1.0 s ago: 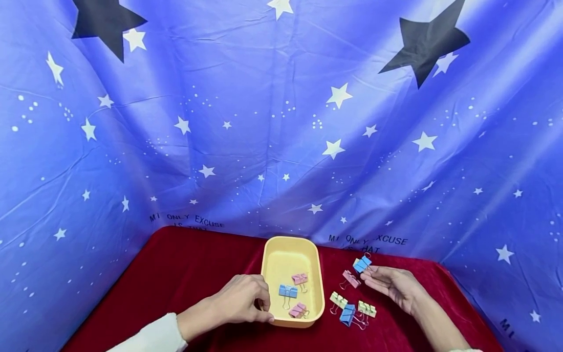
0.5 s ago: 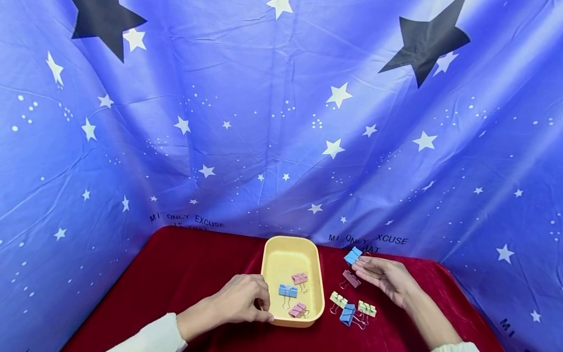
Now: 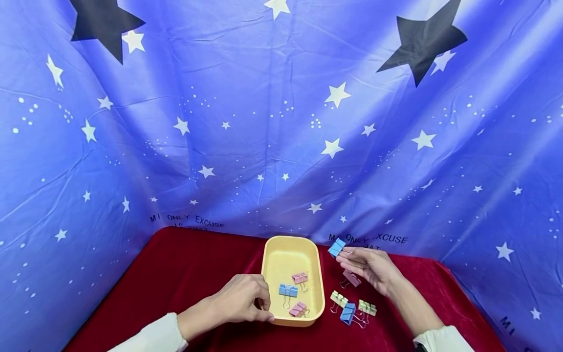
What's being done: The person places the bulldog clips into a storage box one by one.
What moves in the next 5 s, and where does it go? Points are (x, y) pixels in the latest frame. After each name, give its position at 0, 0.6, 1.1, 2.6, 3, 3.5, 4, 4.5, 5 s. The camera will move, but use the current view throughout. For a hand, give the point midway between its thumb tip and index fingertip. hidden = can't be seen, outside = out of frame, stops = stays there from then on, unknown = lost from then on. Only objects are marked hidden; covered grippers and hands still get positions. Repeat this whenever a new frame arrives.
blue bulldog clip: (337, 247) (320, 246) (309, 243) (296, 259) stops
right hand: (353, 252) (336, 248) (326, 244) (340, 248) (349, 249) (358, 260) (372, 284) (375, 303) (365, 308)

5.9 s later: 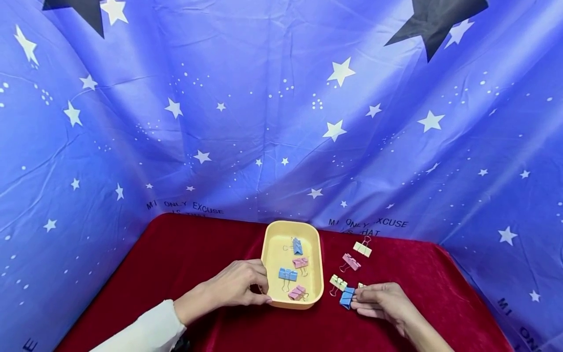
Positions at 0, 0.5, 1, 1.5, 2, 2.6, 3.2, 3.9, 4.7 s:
blue bulldog clip: (347, 297) (349, 286) (348, 270) (339, 261) (321, 256) (307, 271) stops
right hand: (362, 296) (366, 288) (365, 274) (358, 263) (340, 256) (334, 254) (347, 261) (367, 272) (383, 285)

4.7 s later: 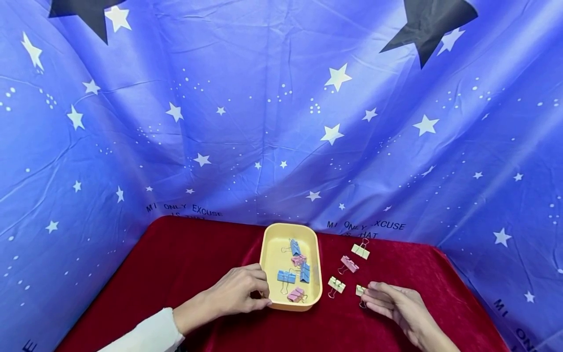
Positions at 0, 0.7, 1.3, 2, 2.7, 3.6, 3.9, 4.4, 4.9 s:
pale yellow bulldog clip: (362, 290) (362, 290) (362, 290) (358, 292) (361, 277) (331, 254) (320, 250) (298, 241) (281, 258)
right hand: (380, 286) (380, 296) (373, 293) (375, 296) (378, 281) (347, 257) (337, 252) (314, 243) (305, 237)

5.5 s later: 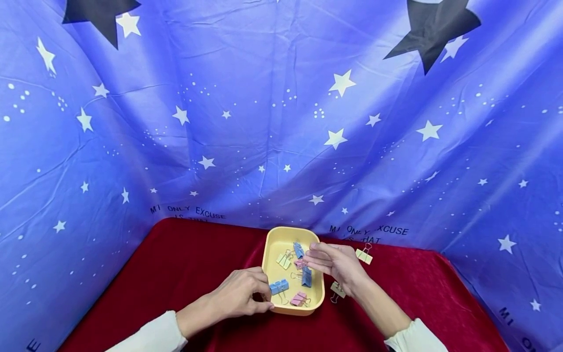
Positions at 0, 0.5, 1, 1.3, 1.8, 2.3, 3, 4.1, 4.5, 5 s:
pale yellow bulldog clip: (338, 289) (338, 289) (338, 289) (338, 289) (338, 289) (337, 288) (336, 288) (335, 284) (342, 271) (339, 251)
right hand: (318, 246) (331, 250) (347, 260) (350, 270) (350, 288) (344, 292) (345, 290) (349, 288) (357, 277) (354, 256)

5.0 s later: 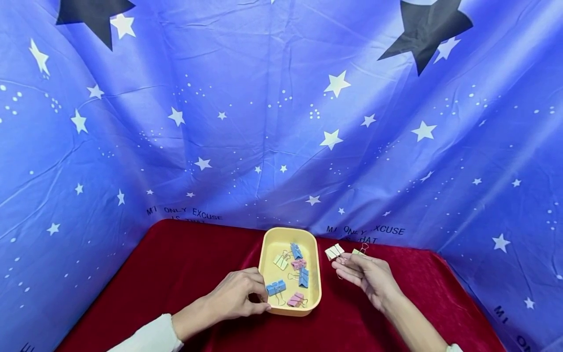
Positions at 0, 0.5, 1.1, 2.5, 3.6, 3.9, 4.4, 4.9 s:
pale yellow bulldog clip: (334, 251) (313, 248) (268, 274) stops
right hand: (350, 256) (330, 251) (312, 252) (357, 259) (352, 264) (350, 265) (352, 264) (357, 275)

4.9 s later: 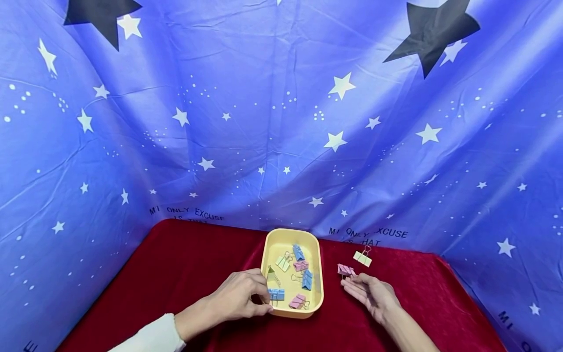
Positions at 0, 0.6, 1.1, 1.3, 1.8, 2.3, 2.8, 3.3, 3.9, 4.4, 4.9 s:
pink bulldog clip: (346, 270) (345, 269) (334, 258) (328, 255) (310, 257) (294, 287) stops
right hand: (359, 278) (360, 272) (352, 258) (345, 257) (329, 256) (315, 258) (327, 259) (346, 255) (363, 251) (373, 251) (377, 250)

